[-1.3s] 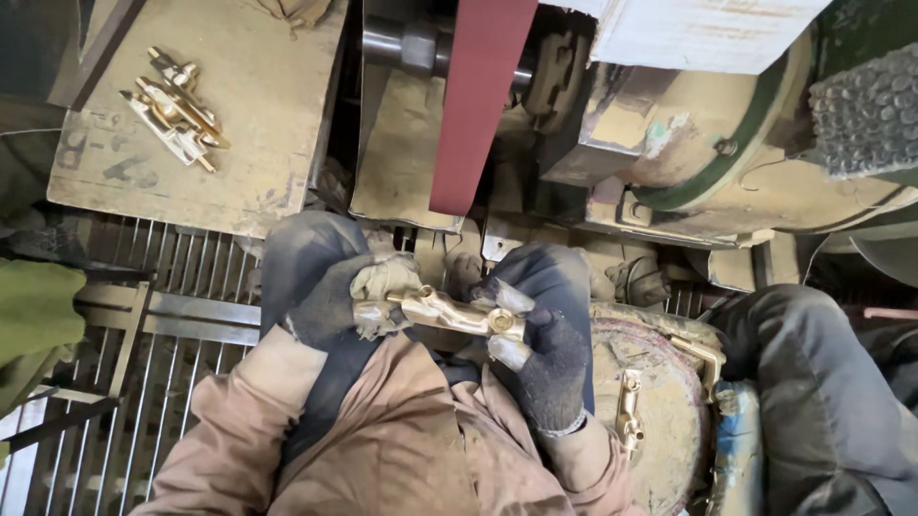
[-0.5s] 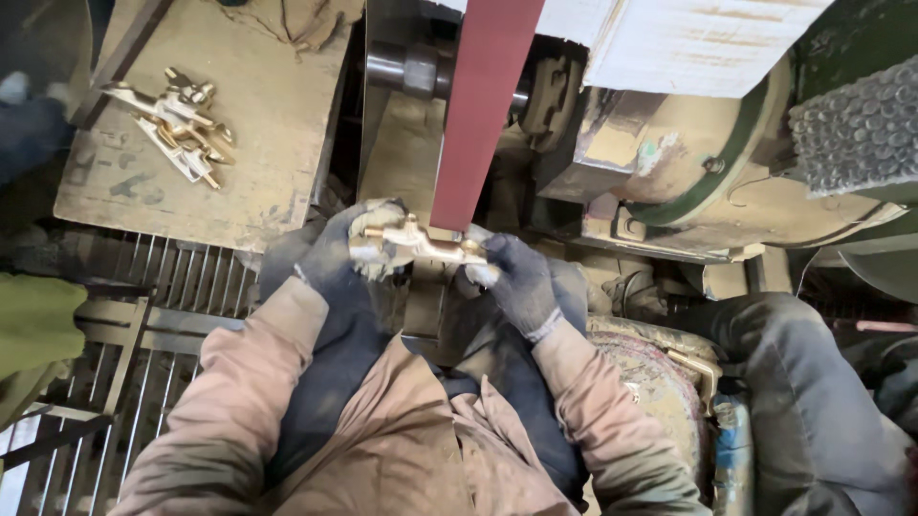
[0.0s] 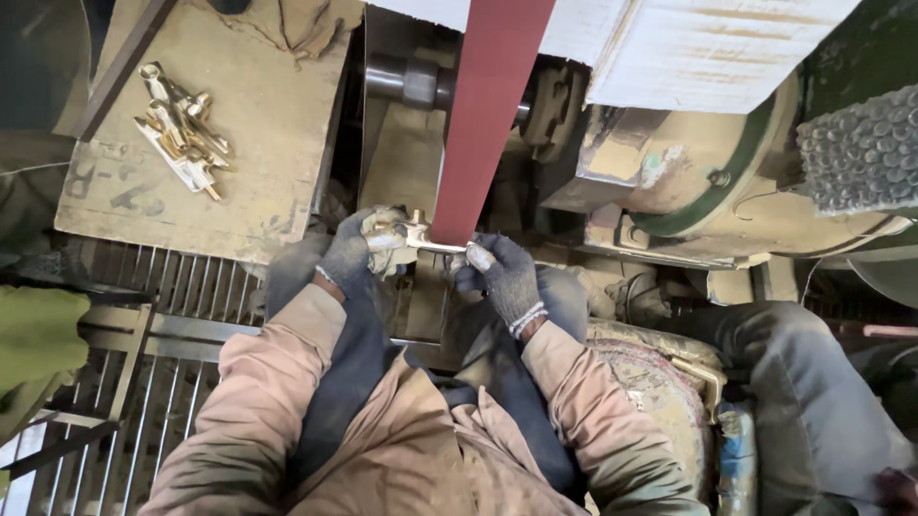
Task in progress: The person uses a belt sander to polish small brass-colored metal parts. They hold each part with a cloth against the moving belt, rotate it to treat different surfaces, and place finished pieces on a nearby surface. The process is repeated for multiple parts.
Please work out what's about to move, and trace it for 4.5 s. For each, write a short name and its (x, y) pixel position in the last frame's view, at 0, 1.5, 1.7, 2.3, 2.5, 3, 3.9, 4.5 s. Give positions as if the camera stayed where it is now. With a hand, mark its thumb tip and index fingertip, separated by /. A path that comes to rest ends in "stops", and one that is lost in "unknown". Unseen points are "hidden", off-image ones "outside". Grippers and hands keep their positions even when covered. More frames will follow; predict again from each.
brass metal part: (427, 242) (443, 238) (439, 243) (463, 269) (490, 308) (513, 335) (472, 300) (473, 239)
dirty beige cloth: (387, 245) (404, 241) (403, 251) (423, 286) (439, 319) (440, 329) (406, 308) (421, 250)
left hand: (416, 225)/(421, 200) (421, 217)/(434, 202) (417, 207)/(435, 211) (425, 265)/(445, 257) (448, 323)/(449, 279) (450, 335)/(447, 296) (417, 320)/(419, 267) (442, 242)/(443, 215)
right hand: (475, 238)/(468, 238) (483, 252)/(483, 233) (478, 253)/(474, 247) (511, 279)/(507, 256) (540, 321)/(515, 290) (533, 320)/(508, 320) (504, 322)/(509, 290) (489, 248)/(497, 217)

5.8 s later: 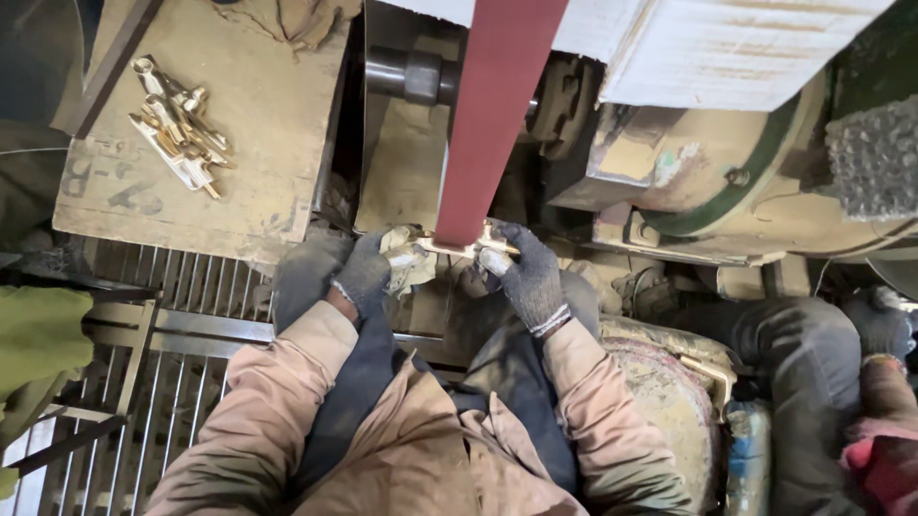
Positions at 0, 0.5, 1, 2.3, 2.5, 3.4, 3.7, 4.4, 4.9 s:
brass metal part: (458, 249) (458, 250) (462, 254) (475, 264) (473, 261) (473, 251) (475, 252) (460, 257) (456, 263)
dirty beige cloth: (407, 262) (409, 263) (412, 271) (425, 274) (425, 270) (411, 273) (411, 272) (405, 275) (403, 284)
left hand: (426, 241)/(434, 232) (423, 249)/(430, 237) (430, 253)/(430, 247) (448, 261)/(456, 236) (452, 254)/(456, 232) (428, 249)/(431, 244) (427, 246)/(432, 241) (422, 254)/(429, 242) (421, 263)/(429, 253)
right hand: (483, 249)/(490, 229) (489, 244)/(488, 228) (494, 229)/(486, 238) (509, 278)/(520, 255) (511, 266)/(509, 248) (489, 222)/(481, 230) (492, 225)/(482, 229) (490, 243)/(485, 236) (490, 263)/(482, 259)

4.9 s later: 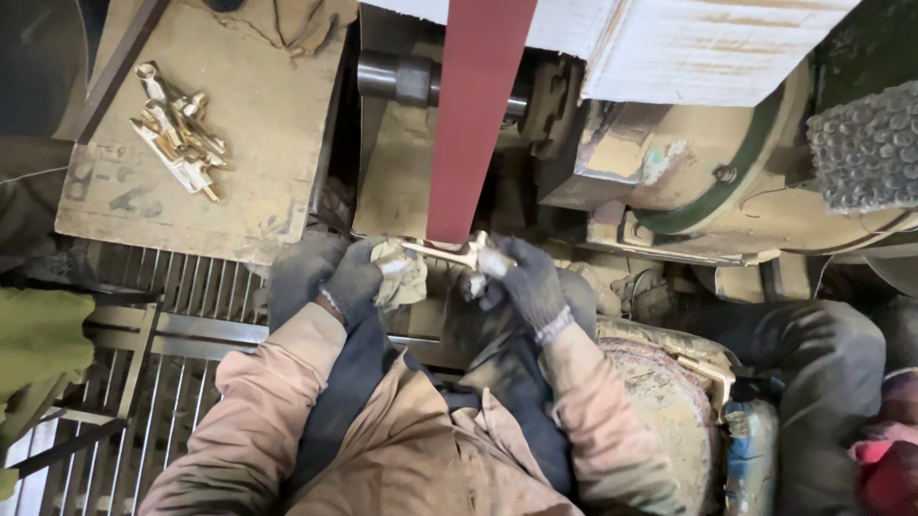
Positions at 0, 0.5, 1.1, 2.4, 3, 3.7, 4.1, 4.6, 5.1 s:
brass metal part: (450, 255) (480, 336) (475, 264) (473, 361) (476, 366) (608, 378) (664, 410) (657, 416) (655, 411)
dirty beige cloth: (399, 275) (422, 314) (439, 279) (425, 330) (427, 338) (426, 316) stops
left hand: (416, 255)/(424, 245) (428, 311)/(454, 277) (454, 241)/(474, 230) (435, 332)/(455, 295) (446, 344)/(463, 306) (433, 317)/(448, 291) (430, 324)/(442, 294) stops
right hand: (484, 254)/(477, 251) (489, 380)/(510, 334) (472, 281)/(494, 271) (480, 410)/(499, 375) (473, 420)/(488, 383) (601, 417)/(606, 390) (662, 448)/(656, 411) (656, 440)/(659, 411) (664, 410)/(672, 396)

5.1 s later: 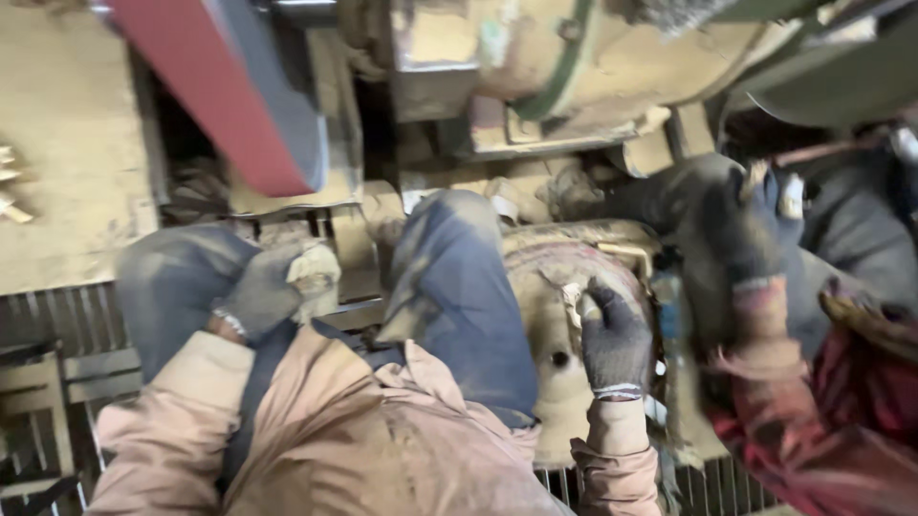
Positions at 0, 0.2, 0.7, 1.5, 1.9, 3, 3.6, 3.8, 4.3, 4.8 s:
brass metal part: (574, 304) (562, 305) (522, 309) hidden hidden hidden hidden hidden hidden hidden
brass metal part: outside outside outside outside (111, 306) (360, 269) (342, 198) (342, 198) (339, 195) (329, 205)
dirty beige cloth: (314, 278) (294, 268) (26, 243) outside (55, 361) (283, 289) (298, 232) (297, 232) (300, 236) (300, 244)
left hand: (327, 281)/(334, 254) (315, 265)/(310, 243) (31, 206)/outside outside (58, 348)/(50, 293) (316, 308)/(299, 255) (314, 218)/(304, 214) (307, 210)/(312, 207) (322, 225)/(320, 209) (321, 227)/(325, 216)
right hand: (587, 301)/(592, 285) (512, 253)/(509, 244) (383, 255)/(386, 244) (371, 250)/(372, 242) (384, 255)/(384, 246) (368, 293)/(367, 236) (359, 197)/(364, 161) (349, 191)/(355, 163) (323, 164)/(319, 120) (312, 127)/(308, 120)

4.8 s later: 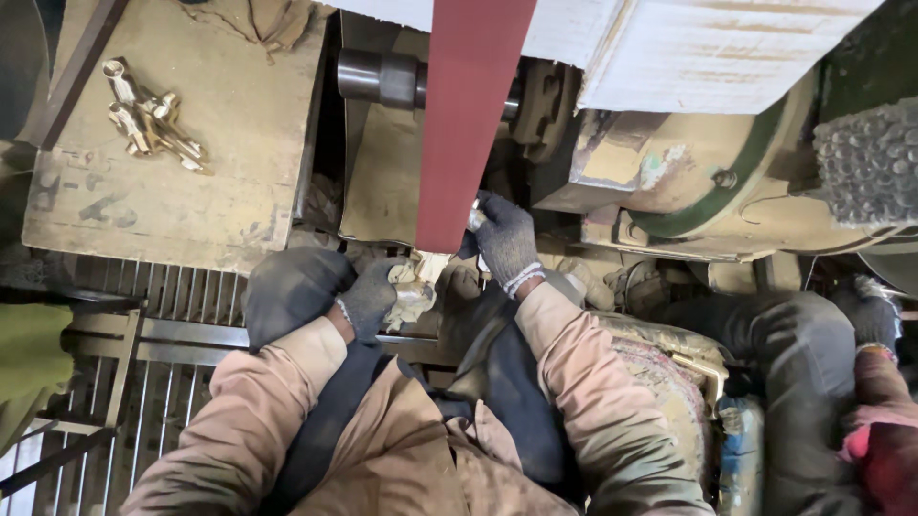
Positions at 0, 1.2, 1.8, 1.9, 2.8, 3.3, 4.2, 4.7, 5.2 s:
brass metal part: (435, 259) (447, 337) (434, 359) (436, 360) (438, 261) (445, 265) (414, 265) (415, 252) (415, 244)
dirty beige cloth: (410, 294) (375, 331) (380, 344) (382, 345) (425, 298) (421, 307) (364, 273) (372, 262) (387, 259)
left hand: (433, 284)/(438, 273) (391, 339)/(408, 305) (387, 350)/(407, 310) (382, 374)/(411, 326) (456, 290)/(462, 277) (444, 296)/(450, 295) (380, 228)/(405, 244) (398, 240)/(404, 220) (399, 224)/(407, 224)
right hand: (458, 201)/(454, 193) (487, 359)/(498, 320) (487, 397)/(480, 344) (486, 393)/(483, 357) (460, 210)/(459, 192) (462, 201)/(461, 196) (462, 283)/(474, 266) (460, 247)/(455, 248) (460, 229)/(456, 244)

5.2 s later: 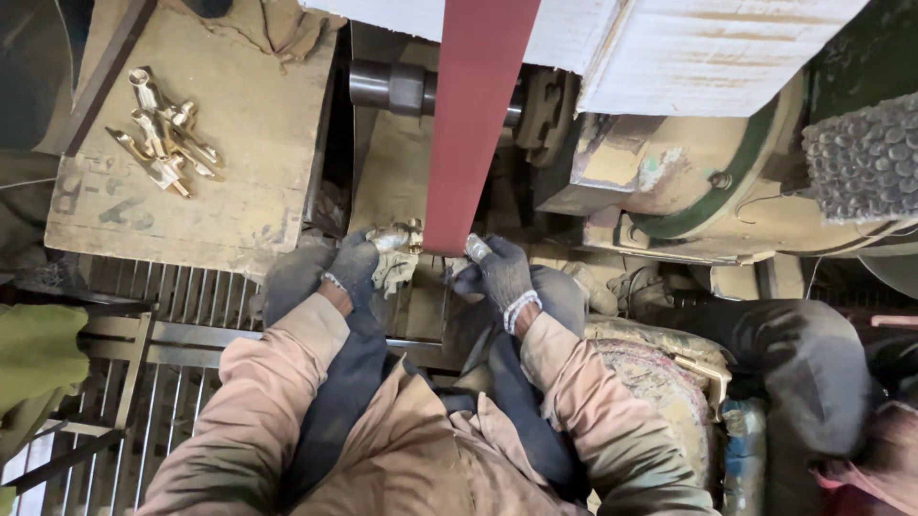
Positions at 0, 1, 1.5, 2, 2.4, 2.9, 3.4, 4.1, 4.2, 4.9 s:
brass metal part: (422, 245) (422, 254) (420, 249) (431, 318) (461, 346) (486, 384) (466, 364) (449, 261) (450, 260) (443, 253)
dirty beige cloth: (394, 259) (380, 264) (385, 264) (378, 334) (403, 369) (400, 361) (395, 368) (393, 278) (397, 275) (398, 271)
left hand: (406, 226)/(414, 226) (393, 224)/(405, 233) (400, 213)/(423, 228) (387, 326)/(401, 289) (421, 369)/(420, 320) (409, 353)/(419, 319) (407, 361)/(416, 323) (422, 269)/(421, 237) (418, 264)/(418, 248) (416, 247)/(417, 254)
right hand: (465, 231)/(460, 246) (467, 264)/(460, 254) (453, 257)/(449, 256) (484, 332)/(483, 299) (490, 367)/(473, 327) (486, 366)/(463, 364) (489, 399)/(492, 343) (465, 267)/(469, 238) (470, 263)/(470, 237) (472, 229)/(471, 244)

